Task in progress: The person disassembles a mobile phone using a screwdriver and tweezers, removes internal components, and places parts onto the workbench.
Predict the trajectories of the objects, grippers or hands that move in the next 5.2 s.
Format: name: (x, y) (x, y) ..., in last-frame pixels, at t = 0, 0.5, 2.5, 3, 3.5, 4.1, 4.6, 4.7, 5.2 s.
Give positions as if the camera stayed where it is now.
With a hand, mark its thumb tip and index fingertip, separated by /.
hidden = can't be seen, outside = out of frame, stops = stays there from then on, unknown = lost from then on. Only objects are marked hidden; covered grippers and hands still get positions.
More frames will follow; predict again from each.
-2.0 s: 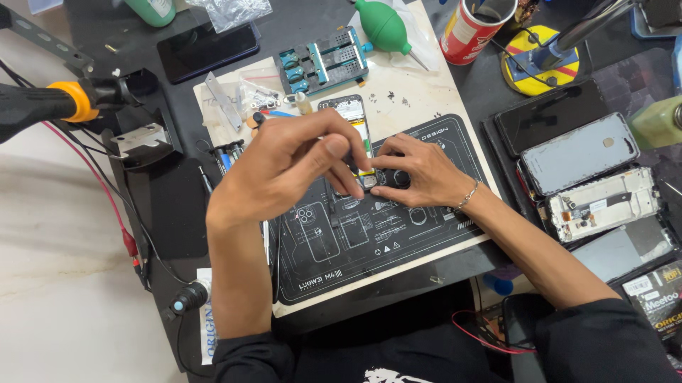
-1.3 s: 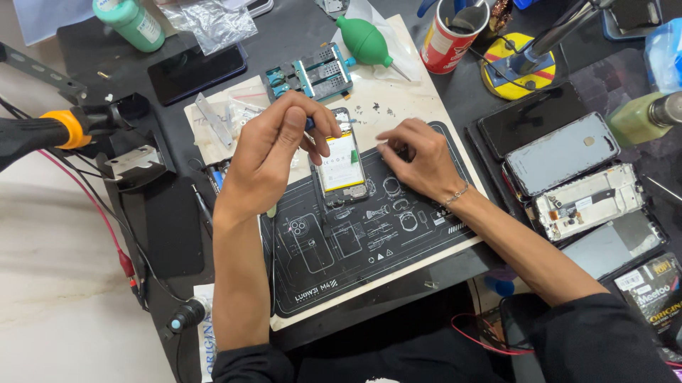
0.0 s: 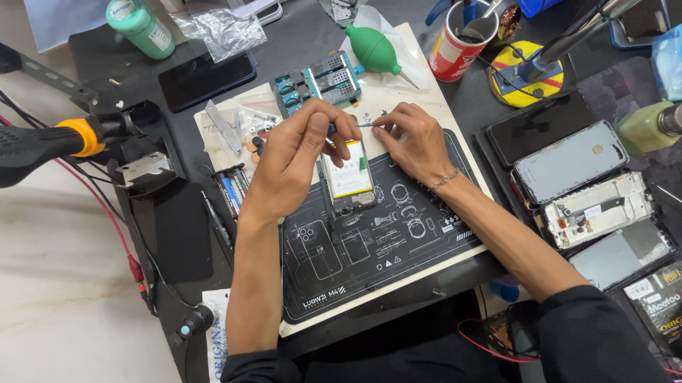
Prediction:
blue-handled precision screwdriver: (334, 128) (310, 126) (305, 128) stops
left hand: (324, 115)/(346, 136) (295, 111)/(322, 132) (290, 113)/(316, 133) stops
right hand: (375, 131)/(376, 125) (377, 131)/(371, 123) (380, 144)/(372, 127) (375, 150)/(365, 132) (374, 150)/(364, 129) (376, 150)/(367, 125) (379, 148)/(372, 128) (379, 147)/(372, 128) (414, 120)/(405, 106)

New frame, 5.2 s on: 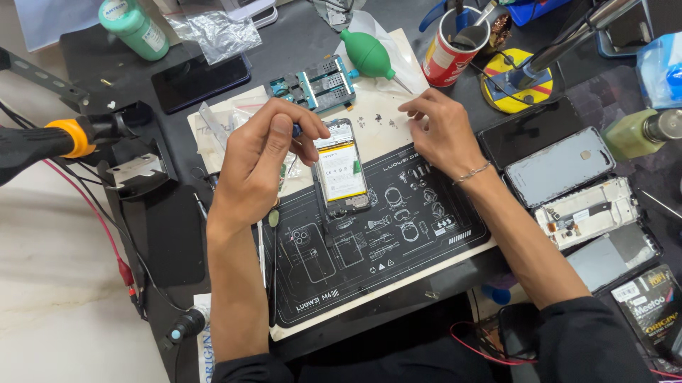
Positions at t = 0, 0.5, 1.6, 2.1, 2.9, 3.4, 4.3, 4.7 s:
blue-handled precision screwdriver: (297, 131) (299, 131) (296, 132) (297, 133) (296, 135) (309, 168) (315, 173) (315, 172)
left hand: (284, 118)/(311, 136) (285, 118)/(311, 136) (282, 119)/(308, 138) (283, 119)/(311, 138) (282, 121)/(308, 140) (301, 137)/(318, 161) (310, 139)/(325, 165) (312, 140)/(326, 168)
right hand: (411, 122)/(402, 109) (403, 129)/(390, 112) (399, 134)/(385, 121) (388, 136)/(378, 125) (374, 156)/(375, 142) (355, 215)/(354, 193) stops

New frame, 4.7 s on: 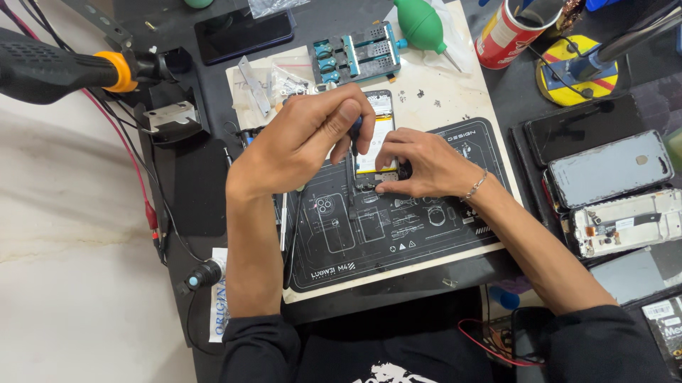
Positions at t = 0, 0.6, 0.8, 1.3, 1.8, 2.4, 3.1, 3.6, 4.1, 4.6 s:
blue-handled precision screwdriver: (355, 136) (358, 149) (359, 146) (362, 142) (369, 139) (364, 145) (366, 143) (356, 150) stops
left hand: (358, 101)/(366, 135) (371, 143)/(370, 143) (372, 142)/(367, 138) (365, 117)/(378, 130) (377, 140)/(382, 131) (373, 135)/(380, 133) (382, 145)/(368, 135) (373, 154)/(367, 147) (373, 148)/(364, 143) (374, 148)/(362, 143)
right hand: (381, 191)/(385, 169) (382, 192)/(384, 167) (382, 192)/(384, 167) (382, 192)/(385, 169) (381, 193)/(376, 157) (383, 193)/(385, 170) (383, 192)/(378, 156) (384, 194)/(389, 166) stops

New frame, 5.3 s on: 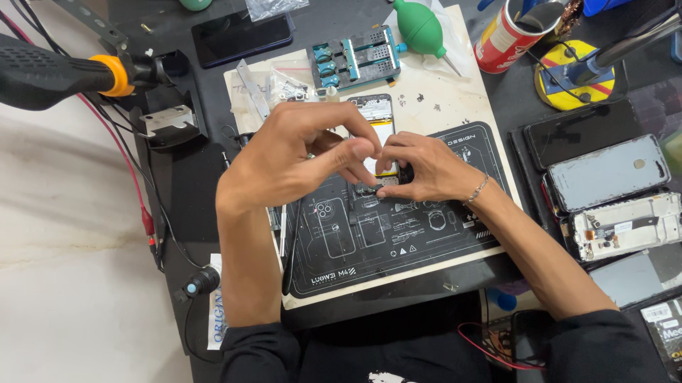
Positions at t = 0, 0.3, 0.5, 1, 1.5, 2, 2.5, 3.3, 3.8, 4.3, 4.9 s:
right hand: (383, 197)/(384, 171) (381, 197)/(384, 169) (379, 201)/(378, 162) (362, 219)/(355, 134) (360, 223)/(357, 134) (358, 222)/(354, 135) (358, 222)/(352, 138) (353, 221)/(348, 139) (349, 219)/(345, 136) (353, 220)/(347, 140) (380, 201)/(367, 152)

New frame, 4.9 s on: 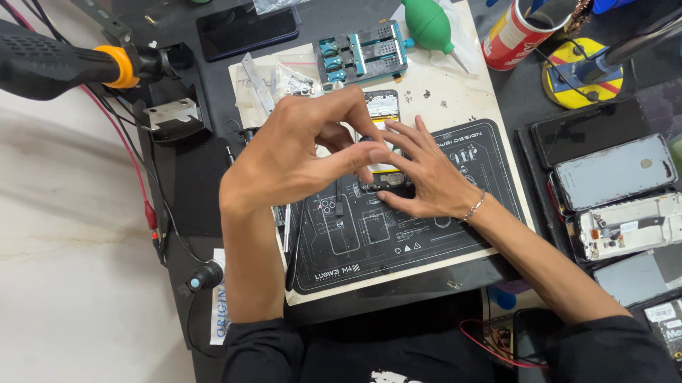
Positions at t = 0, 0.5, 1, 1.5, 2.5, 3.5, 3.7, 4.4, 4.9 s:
blue-handled precision screwdriver: (367, 148) (364, 149) (364, 154) (370, 163) (370, 160) (366, 160) (367, 159) (368, 154) (360, 147)
left hand: (381, 150)/(367, 138) (375, 148)/(373, 146) (377, 157)/(369, 146) (377, 156)/(380, 150) (376, 163)/(378, 153) (366, 153)/(378, 150) (373, 153)/(379, 151) (374, 159)/(376, 146) (372, 149)/(367, 143)
right hand: (382, 199)/(369, 149) (387, 197)/(372, 161) (388, 196)/(375, 165) (386, 195)/(379, 170) (386, 195)/(380, 171) (386, 196)/(378, 169) (386, 196)/(381, 173) stops

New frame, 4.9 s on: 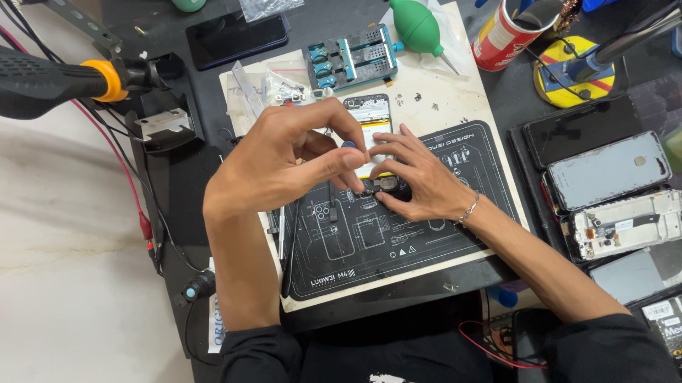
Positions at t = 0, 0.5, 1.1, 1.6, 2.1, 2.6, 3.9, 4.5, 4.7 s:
blue-handled precision screwdriver: (350, 153) (337, 147) (350, 108) (371, 99) (366, 105) (367, 107) (370, 102) (366, 104) (364, 103)
left hand: (361, 156)/(356, 149) (337, 135)/(338, 130) (322, 93)/(339, 97) (340, 89)/(356, 94) (351, 97)/(367, 103) (352, 101)/(367, 105) (335, 90)/(350, 97) (334, 93)/(348, 100) (328, 93)/(344, 99)
right hand: (380, 199)/(375, 180) (383, 195)/(379, 177) (418, 132)/(418, 119) (414, 135)/(408, 109) (414, 136)/(406, 110) (412, 137)/(400, 117) (408, 135)/(410, 113) (400, 122)/(404, 114) (398, 119)/(402, 112)

